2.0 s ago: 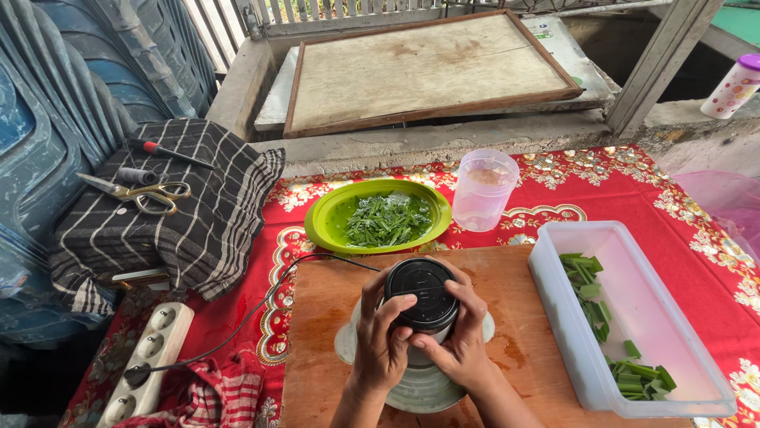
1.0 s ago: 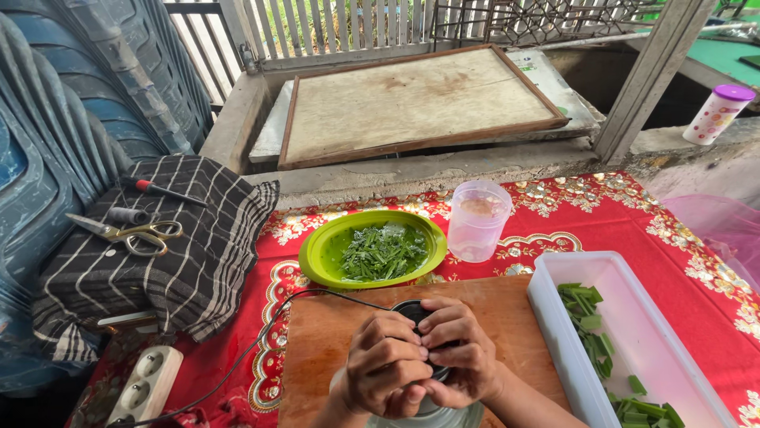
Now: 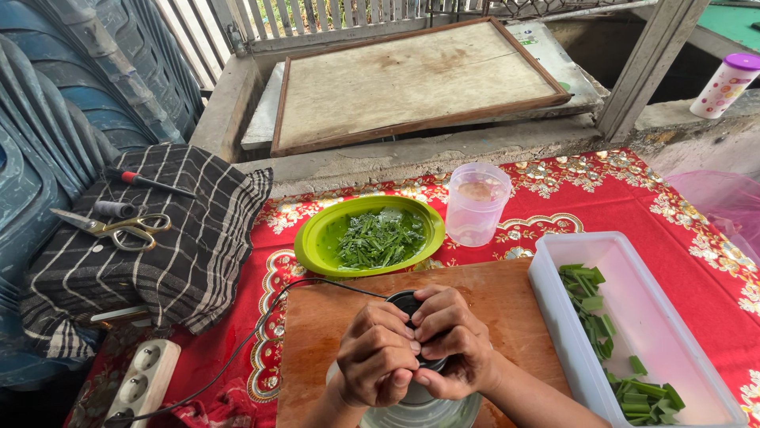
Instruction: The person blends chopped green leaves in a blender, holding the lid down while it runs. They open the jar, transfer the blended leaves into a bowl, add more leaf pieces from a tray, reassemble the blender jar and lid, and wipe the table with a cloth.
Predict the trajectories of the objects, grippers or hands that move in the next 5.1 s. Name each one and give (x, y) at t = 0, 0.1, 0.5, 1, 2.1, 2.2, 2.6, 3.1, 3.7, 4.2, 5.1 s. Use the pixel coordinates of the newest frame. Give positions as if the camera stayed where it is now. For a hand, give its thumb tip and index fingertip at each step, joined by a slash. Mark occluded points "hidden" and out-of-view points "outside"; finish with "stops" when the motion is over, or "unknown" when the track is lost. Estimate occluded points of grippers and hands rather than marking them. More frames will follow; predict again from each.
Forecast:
left hand: (414, 370)/(413, 360) (416, 366)/(410, 361) (415, 360)/(409, 360) (417, 356)/(410, 357) (409, 354)/(407, 356) (405, 357)/(409, 356) (402, 363)/(408, 359) (410, 358)/(410, 357) (415, 359)/(412, 356) (408, 357)/(409, 359) (414, 360)/(410, 360)

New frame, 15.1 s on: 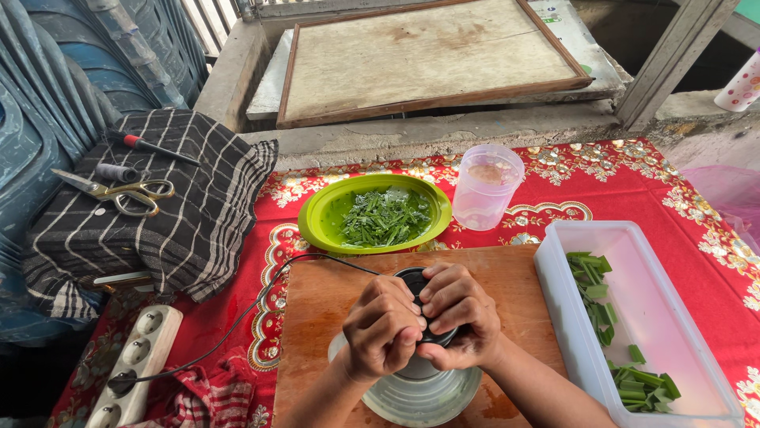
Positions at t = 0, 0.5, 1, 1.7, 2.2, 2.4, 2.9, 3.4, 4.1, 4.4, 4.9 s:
left hand: (420, 325)/(417, 328) (422, 327)/(417, 327) (425, 324)/(417, 327) (422, 324)/(418, 327) (417, 337)/(414, 330) (420, 341)/(421, 310) (417, 347)/(418, 304) (418, 348)/(415, 303) (416, 352)/(418, 307) (416, 352)/(416, 307) (414, 351)/(415, 298)
right hand: (417, 352)/(440, 328) (414, 351)/(436, 323) (415, 351)/(436, 328) (416, 351)/(436, 323) (418, 347)/(436, 319) (422, 347)/(438, 314) (411, 352)/(435, 310) (417, 350)/(441, 303) (420, 351)/(447, 313) (416, 352)/(445, 312) (416, 353)/(442, 305)

